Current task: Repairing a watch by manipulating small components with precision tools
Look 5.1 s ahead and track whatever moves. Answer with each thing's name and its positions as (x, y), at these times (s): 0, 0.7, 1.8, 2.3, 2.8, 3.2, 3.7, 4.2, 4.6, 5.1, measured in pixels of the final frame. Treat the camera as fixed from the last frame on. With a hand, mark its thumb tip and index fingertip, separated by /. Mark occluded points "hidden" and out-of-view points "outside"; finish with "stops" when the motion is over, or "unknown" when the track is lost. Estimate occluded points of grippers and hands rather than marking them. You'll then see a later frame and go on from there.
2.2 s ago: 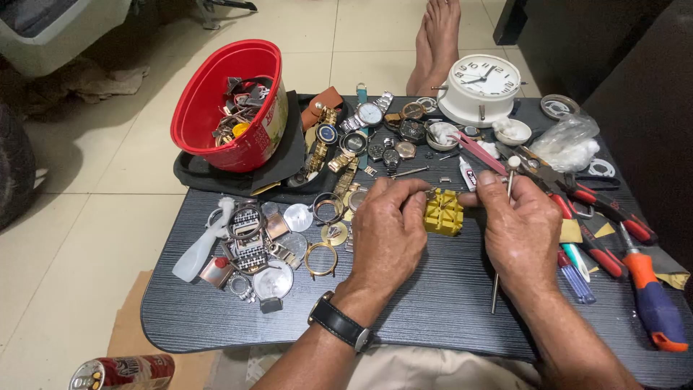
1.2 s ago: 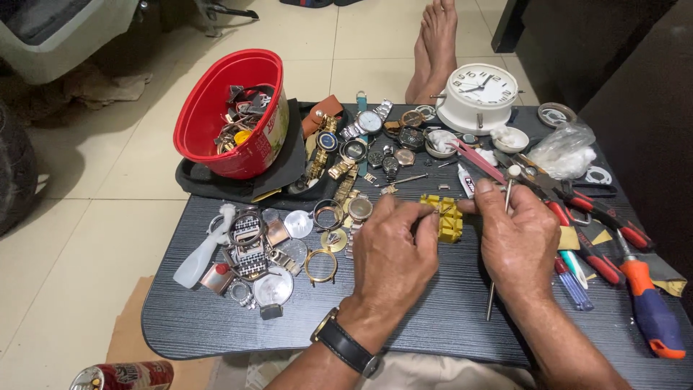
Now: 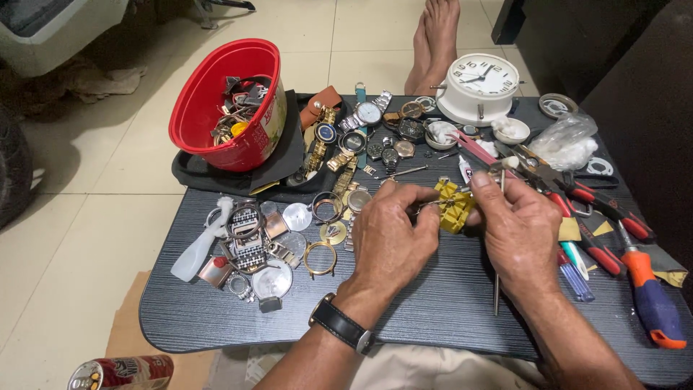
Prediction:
small watchmaker's hammer: (501, 195) (496, 194) (495, 192) (489, 192) (493, 185) (492, 174) (510, 151) (520, 146) (477, 180) (477, 175)
short metal watch band piece: (448, 199) (448, 199) (449, 198) (452, 193) (456, 188) (455, 188) (456, 188) (456, 188) (452, 189) (448, 190)
left hand: (429, 210)/(434, 198) (430, 207)/(437, 198) (429, 207)/(438, 198) (451, 207)/(453, 193) (452, 198)/(451, 194) (452, 198)/(448, 200) (452, 196)/(448, 199) (451, 198)/(448, 197) (451, 196)/(446, 199) (438, 201)/(445, 193)
right hand: (480, 180)/(470, 195) (474, 180)/(469, 199) (471, 179)/(468, 198) (465, 184)/(467, 200) (476, 181)/(470, 202) (488, 183)/(494, 172) (520, 163)/(520, 147) (529, 154)/(529, 139) (491, 203)/(491, 190) (462, 187)/(456, 188)

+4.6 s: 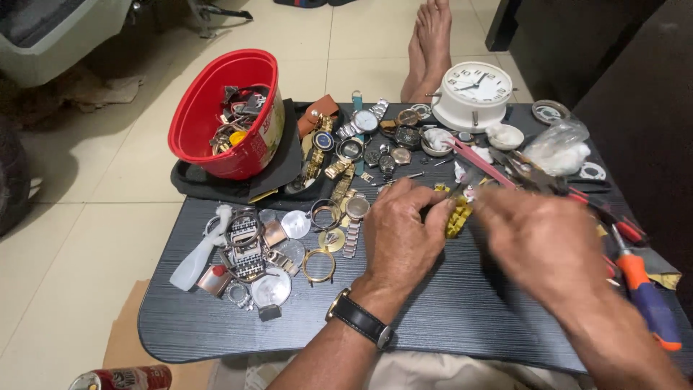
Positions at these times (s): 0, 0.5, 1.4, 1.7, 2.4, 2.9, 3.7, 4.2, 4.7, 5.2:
yellow watch band holder block: (456, 214) (452, 216) (450, 214) (450, 216) (450, 216) (451, 215) (450, 216) (452, 220) (451, 229) (446, 225)
small watchmaker's hammer: (472, 188) (472, 184) (477, 184) (478, 185) (473, 183) (479, 179) (477, 181) (490, 191) (479, 194) (475, 196)
left hand: (447, 204)/(442, 207) (434, 210)/(441, 201) (427, 213)/(430, 210) (425, 215)/(431, 211) (424, 214)/(431, 208) (428, 209)/(431, 212) (427, 200)/(427, 204) (433, 191)/(435, 176) (440, 195)/(444, 186) (426, 211)/(436, 193)
right hand: (486, 210)/(486, 198) (457, 195)/(452, 196) (465, 194)/(460, 206) (466, 193)/(462, 205) (461, 195)/(458, 210) (472, 188)/(466, 201) (469, 188)/(463, 201) (479, 206)/(468, 192) (463, 207)/(455, 195) (455, 215)/(450, 205)

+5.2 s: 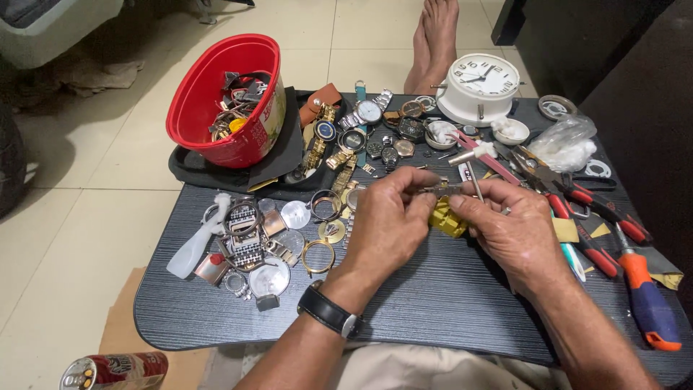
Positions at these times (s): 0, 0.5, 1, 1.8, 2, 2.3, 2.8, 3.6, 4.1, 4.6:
yellow watch band holder block: (447, 217) (450, 213) (450, 213) (446, 213) (443, 212) (440, 210) (439, 209) (455, 204) (438, 186) (439, 200)
small watchmaker's hammer: (478, 187) (484, 192) (480, 195) (477, 194) (474, 194) (475, 194) (476, 192) (491, 179) (493, 198) (483, 190)
short metal watch band piece: (441, 190) (446, 200) (435, 202) (437, 204) (435, 203) (434, 201) (432, 199) (454, 192) (471, 196) (408, 172)
left hand: (428, 201)/(439, 183) (428, 212)/(438, 205) (426, 210)/(433, 199) (422, 209)/(427, 203) (421, 209)/(427, 200) (417, 203)/(427, 193) (407, 200)/(420, 186) (438, 204)/(443, 201) (473, 205)/(472, 199) (411, 172)/(417, 177)
right hand: (457, 207)/(453, 197) (462, 213)/(451, 203) (449, 213)/(446, 195) (452, 208)/(448, 202) (448, 209)/(446, 200) (448, 213)/(448, 201) (450, 210)/(448, 201) (483, 175)/(462, 196) (509, 169)/(459, 195) (437, 201)/(456, 208)

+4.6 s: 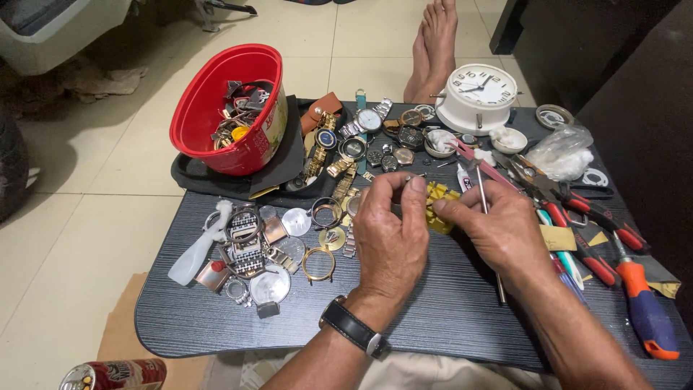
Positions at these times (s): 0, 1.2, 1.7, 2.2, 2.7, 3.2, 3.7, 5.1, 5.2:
short metal watch band piece: (409, 180) (403, 185) (409, 184) (404, 184) (403, 184) (407, 185) (409, 186) (426, 178) (424, 177)
left hand: (413, 180)/(418, 184) (410, 184)/(414, 186) (415, 187)/(417, 185) (409, 186)/(414, 186) (410, 188)/(413, 186) (415, 187)/(417, 186) (414, 188)/(418, 186) (429, 181)/(429, 193) (421, 182)/(427, 190)

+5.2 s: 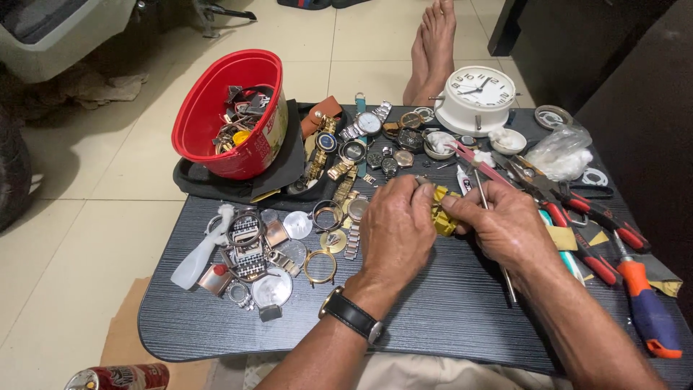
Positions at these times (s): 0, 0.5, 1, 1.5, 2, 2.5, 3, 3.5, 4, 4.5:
short metal watch band piece: (422, 180) (422, 180) (422, 181) (422, 181) (422, 181) (422, 181) (423, 181) (423, 180) (423, 180) (436, 187)

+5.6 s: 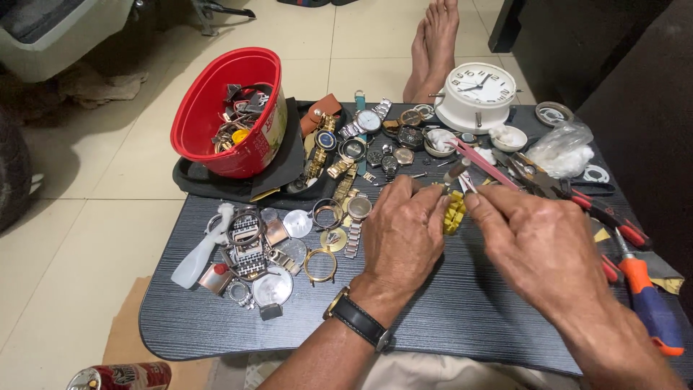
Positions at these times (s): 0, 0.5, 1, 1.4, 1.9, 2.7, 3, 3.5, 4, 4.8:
yellow watch band holder block: (453, 212) (454, 210) (449, 218) (458, 214) (455, 215) (449, 222) (448, 223) (446, 224) (444, 212) (435, 209)
small watchmaker's hammer: (470, 187) (478, 179) (460, 184) (488, 188) (479, 193) (473, 193) stops
short metal watch band piece: (444, 190) (445, 190) (446, 190) (448, 190) (450, 189) (444, 186) (447, 184) (446, 188) (430, 155) (392, 180)
left hand: (444, 200)/(442, 194) (444, 201)/(443, 192) (434, 206)/(441, 205) (444, 206)/(445, 198) (447, 199)/(444, 195) (448, 194)/(442, 193) (443, 193)/(449, 186) (450, 195)/(442, 187) (435, 158)/(436, 161) (405, 183)/(401, 178)
right hand: (480, 206)/(479, 212) (485, 196)/(479, 189) (444, 200)/(443, 192) (469, 203)/(466, 189) (456, 206)/(460, 198) (448, 201)/(455, 200) (447, 204)/(455, 201) (447, 198)/(454, 201) (443, 204)/(452, 201) (454, 205)/(455, 200)

